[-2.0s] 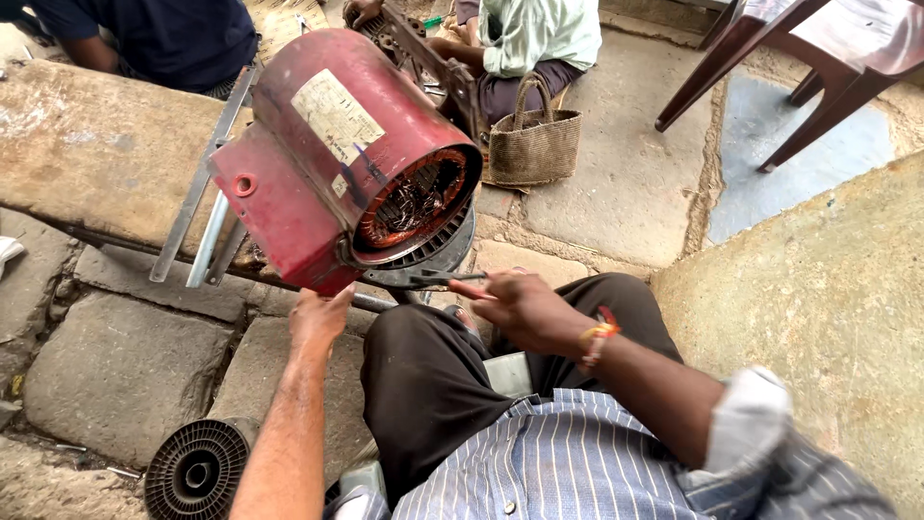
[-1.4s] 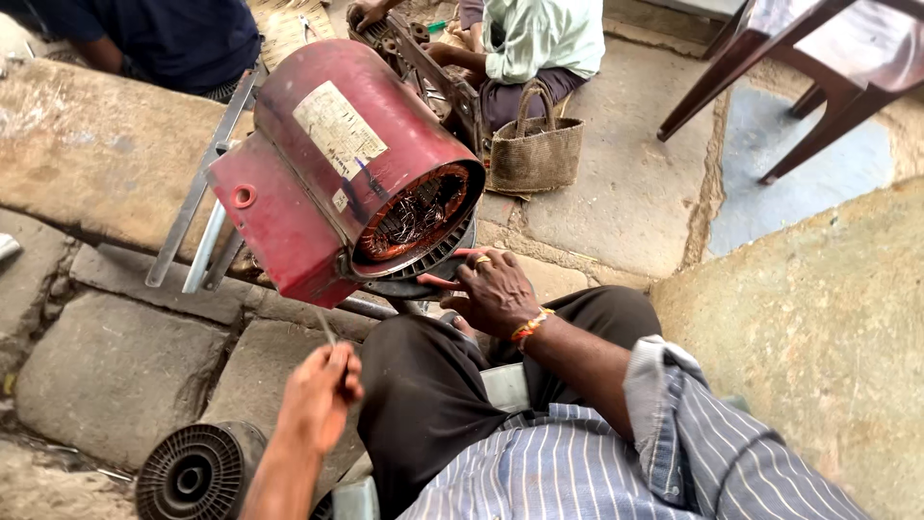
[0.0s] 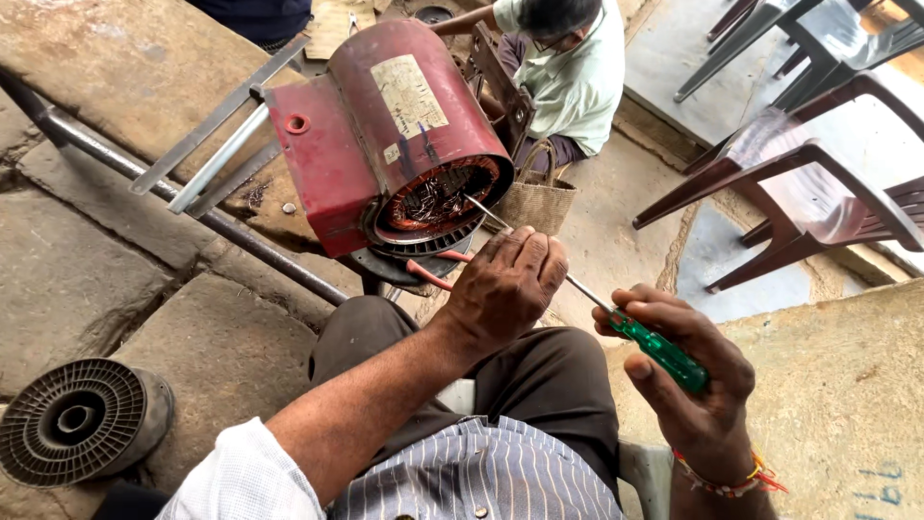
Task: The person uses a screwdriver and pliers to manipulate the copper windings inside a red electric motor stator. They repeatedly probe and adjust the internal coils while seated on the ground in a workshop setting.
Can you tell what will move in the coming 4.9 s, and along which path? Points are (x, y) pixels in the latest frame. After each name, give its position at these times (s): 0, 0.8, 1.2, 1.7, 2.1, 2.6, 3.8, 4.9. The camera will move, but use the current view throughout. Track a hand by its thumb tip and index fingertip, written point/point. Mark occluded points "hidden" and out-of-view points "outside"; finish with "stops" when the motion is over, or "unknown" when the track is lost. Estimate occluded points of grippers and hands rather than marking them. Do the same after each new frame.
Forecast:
green-handled screwdriver: (595, 300) (609, 261) (602, 264) (571, 262) (584, 251) (562, 294) (546, 279) (391, 106)
red-handled pliers: (426, 266) (426, 266) (426, 266) (426, 266) (426, 266) (426, 266) (426, 266) (461, 275)
left hand: (547, 271)/(552, 244) (414, 94)/(370, 57) (406, 84)/(365, 42) (410, 92)/(369, 44) (414, 95)/(373, 47) (421, 91)/(376, 42) (411, 83)/(363, 36) (455, 106)/(466, 80)
right hand: (632, 358)/(636, 308) (651, 299)/(649, 279) (662, 288)/(652, 269) (626, 282)/(613, 269) (637, 264)/(629, 255) (607, 341)/(607, 329) (590, 326)/(583, 299) (436, 293)/(469, 245)

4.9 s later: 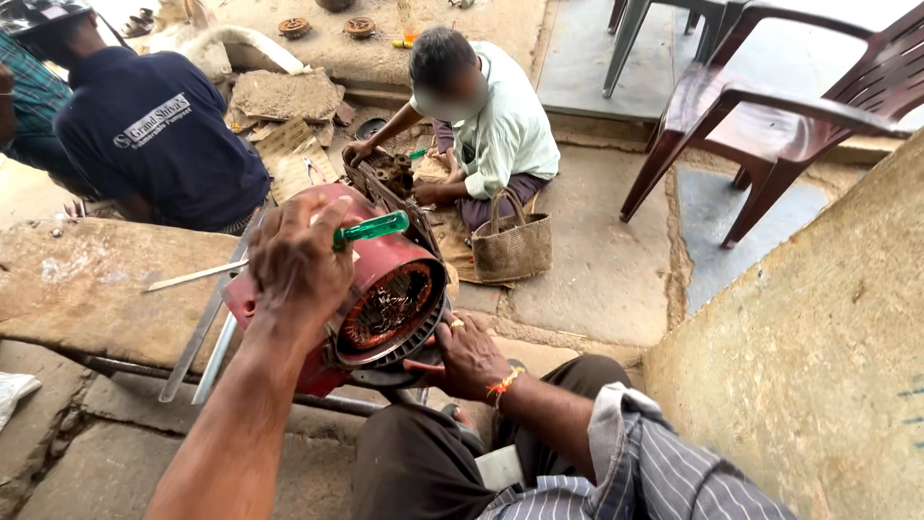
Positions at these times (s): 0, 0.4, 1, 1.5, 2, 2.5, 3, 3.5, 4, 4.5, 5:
green-handled screwdriver: (289, 253) (293, 234) (280, 230) (278, 237) (278, 233) (273, 233) (273, 231) (269, 235) (264, 236) (267, 234) (271, 227)
red-handled pliers: (430, 354) (419, 354) (450, 360) (419, 337) (420, 333) (400, 338) (419, 332) (413, 335) (418, 329) (415, 327) (399, 324)
left hand: (345, 228)/(346, 203) (332, 216)/(333, 204) (347, 202)/(318, 192) (342, 208)/(317, 196) (347, 207)/(318, 195) (341, 208)/(315, 191) (341, 205)/(314, 193) (336, 213)/(311, 189) (339, 200)/(310, 194) (344, 204)/(313, 193) (335, 204)/(314, 191)
right hand: (411, 381)/(424, 325) (436, 363)/(414, 339) (491, 393)/(471, 395) (453, 354)/(434, 326) (434, 378)/(453, 378) (442, 354)/(433, 384) (461, 353)/(444, 370) (461, 323)/(431, 355) (451, 337)/(427, 357) (438, 346)/(420, 338) (425, 337)/(423, 350)

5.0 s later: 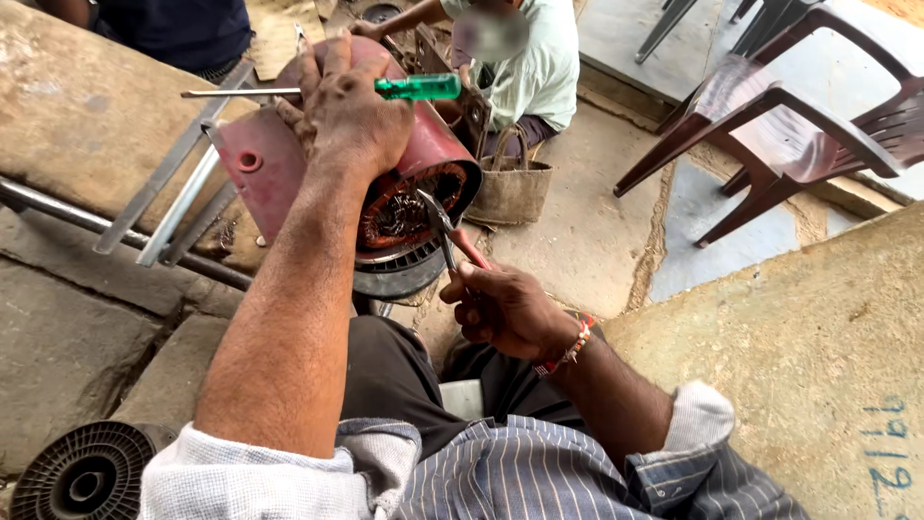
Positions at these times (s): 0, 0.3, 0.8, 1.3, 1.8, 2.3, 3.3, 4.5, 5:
red-handled pliers: (453, 241) (451, 247) (455, 247) (440, 252) (452, 251) (450, 244) (426, 243) (450, 246) (444, 249)
left hand: (409, 86)/(381, 66) (405, 97)/(387, 61) (409, 91)/(386, 64) (429, 83)/(382, 64) (424, 91)/(383, 71) (421, 95)/(383, 76) (415, 93)/(376, 78) (418, 84)/(380, 70) (423, 82)/(379, 68)
right hand: (468, 264)/(461, 276) (456, 300)/(470, 309) (468, 284)/(446, 290) (449, 314)/(469, 319) (456, 280)/(451, 292) (452, 291)/(467, 308) (426, 306)/(444, 308) (452, 286)/(439, 290) (443, 308)/(451, 316)

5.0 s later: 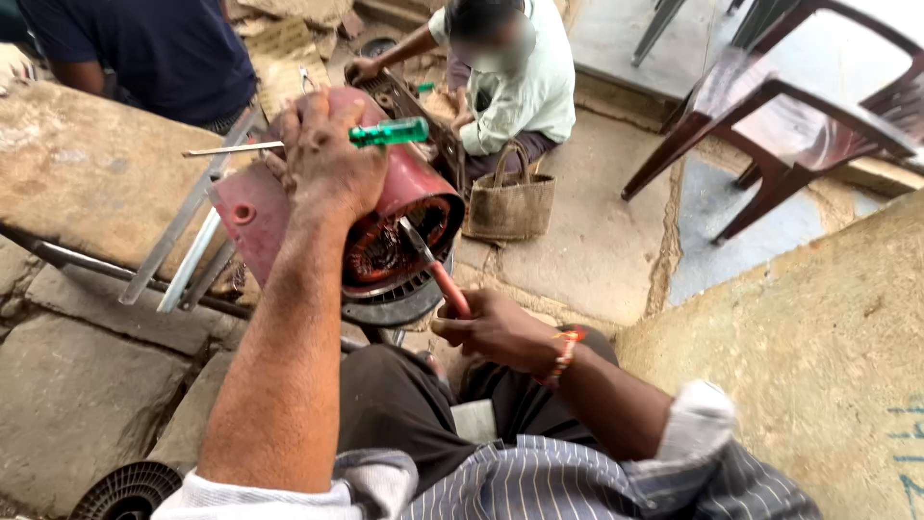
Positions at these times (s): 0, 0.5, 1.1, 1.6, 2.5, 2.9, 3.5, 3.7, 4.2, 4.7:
red-handled pliers: (436, 267) (431, 253) (436, 259) (427, 260) (431, 260) (427, 271) (453, 263) (442, 258) (433, 237) (433, 245)
left hand: (396, 114)/(357, 104) (393, 116)/(359, 107) (393, 126)/(359, 109) (390, 121)/(356, 106) (396, 124)/(355, 107) (394, 133)/(365, 116) (391, 133)/(366, 110) (391, 127)/(367, 109) (387, 125)/(372, 112) (383, 125)/(368, 111)
right hand: (438, 324)/(449, 332) (434, 280)/(431, 283) (447, 286)/(437, 283) (436, 318)/(460, 316) (438, 311)/(445, 314) (427, 342)/(436, 344) (477, 295)/(457, 289) (462, 280)/(442, 253) (450, 252)/(429, 230) (439, 287)/(459, 293)

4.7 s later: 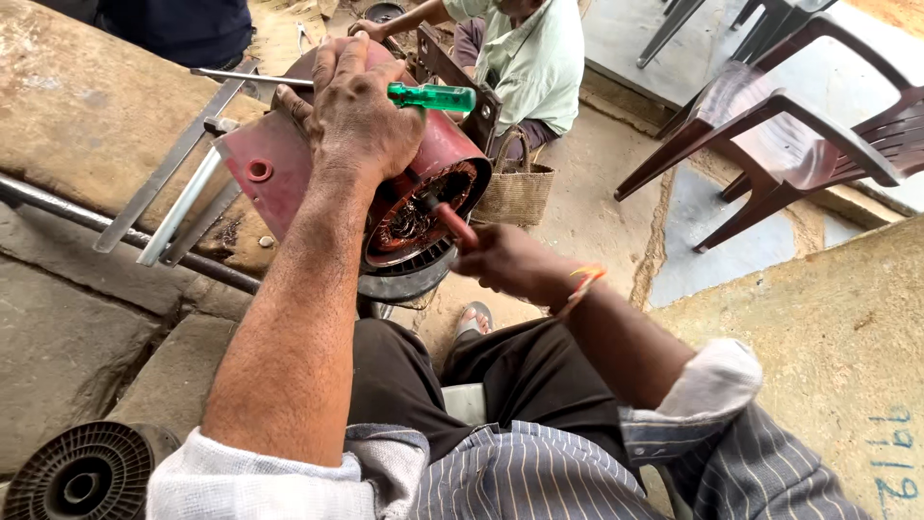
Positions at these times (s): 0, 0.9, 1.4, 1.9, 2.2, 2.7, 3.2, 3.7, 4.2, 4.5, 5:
green-handled screwdriver: (336, 87) (338, 92) (335, 99) (334, 99) (341, 98) (348, 110) (342, 96) (345, 100) (342, 107) (356, 98) (479, 432)
red-handled pliers: (450, 221) (454, 233) (439, 234) (442, 224) (447, 228) (429, 232) (447, 219) (443, 221) (435, 230) (496, 243) (534, 331)
left hand: (419, 84)/(402, 67) (425, 93)/(395, 78) (418, 99)/(404, 88) (435, 96)/(400, 83) (435, 100)/(407, 97) (440, 88)/(403, 84) (445, 96)/(399, 82) (443, 99)/(401, 93) (432, 97)/(398, 89) (408, 82)/(385, 76) (524, 461)/(536, 421)
right hand: (453, 265)/(471, 274) (459, 252)/(440, 238) (437, 278)/(455, 269) (444, 262)/(451, 266) (459, 232)/(448, 241) (446, 266)/(430, 215) (437, 244)/(435, 209) (455, 241)/(441, 245) (430, 271)/(435, 278) (517, 285)/(496, 287) (531, 352)/(528, 370)

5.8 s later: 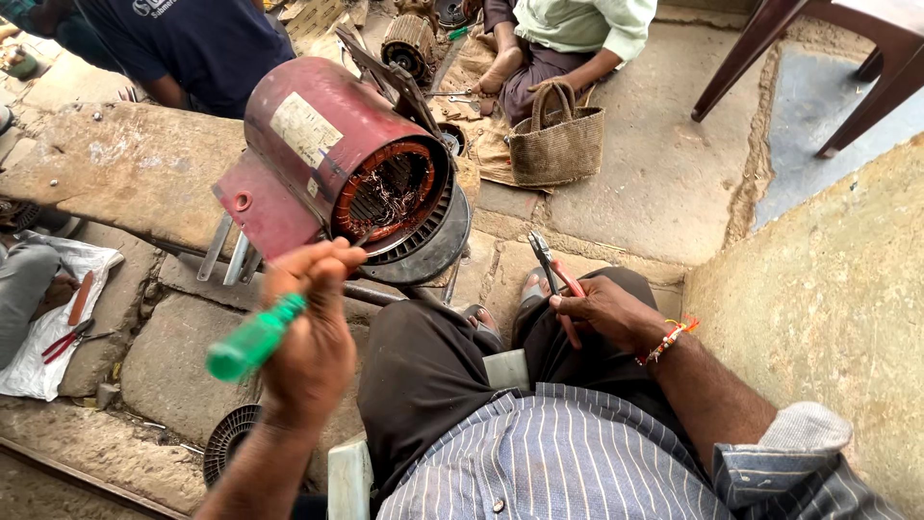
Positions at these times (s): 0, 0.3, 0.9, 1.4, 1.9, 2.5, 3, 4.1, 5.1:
green-handled screwdriver: (308, 289) (300, 300) (329, 321) (367, 330) (387, 354) (441, 341) (471, 343) (477, 373) (453, 353)
red-handled pliers: (557, 280) (557, 281) (546, 275) (468, 504) (523, 300) (477, 253) (463, 259) stops
left hand: (337, 272)/(340, 252) (318, 286)/(326, 260) (343, 296)/(350, 272) (390, 297)/(373, 271) (414, 326)/(396, 292) (469, 331)/(447, 298) (490, 324)/(466, 289) (371, 95)/(338, 85) (368, 98)/(355, 91)
right hand: (553, 301)/(558, 317) (550, 299)/(557, 317) (546, 316)/(555, 322) (473, 455)/(438, 489) (536, 359)/(540, 288) (466, 283)/(483, 239) (481, 278)/(496, 253) (489, 465)/(483, 389) (457, 439)/(450, 374)

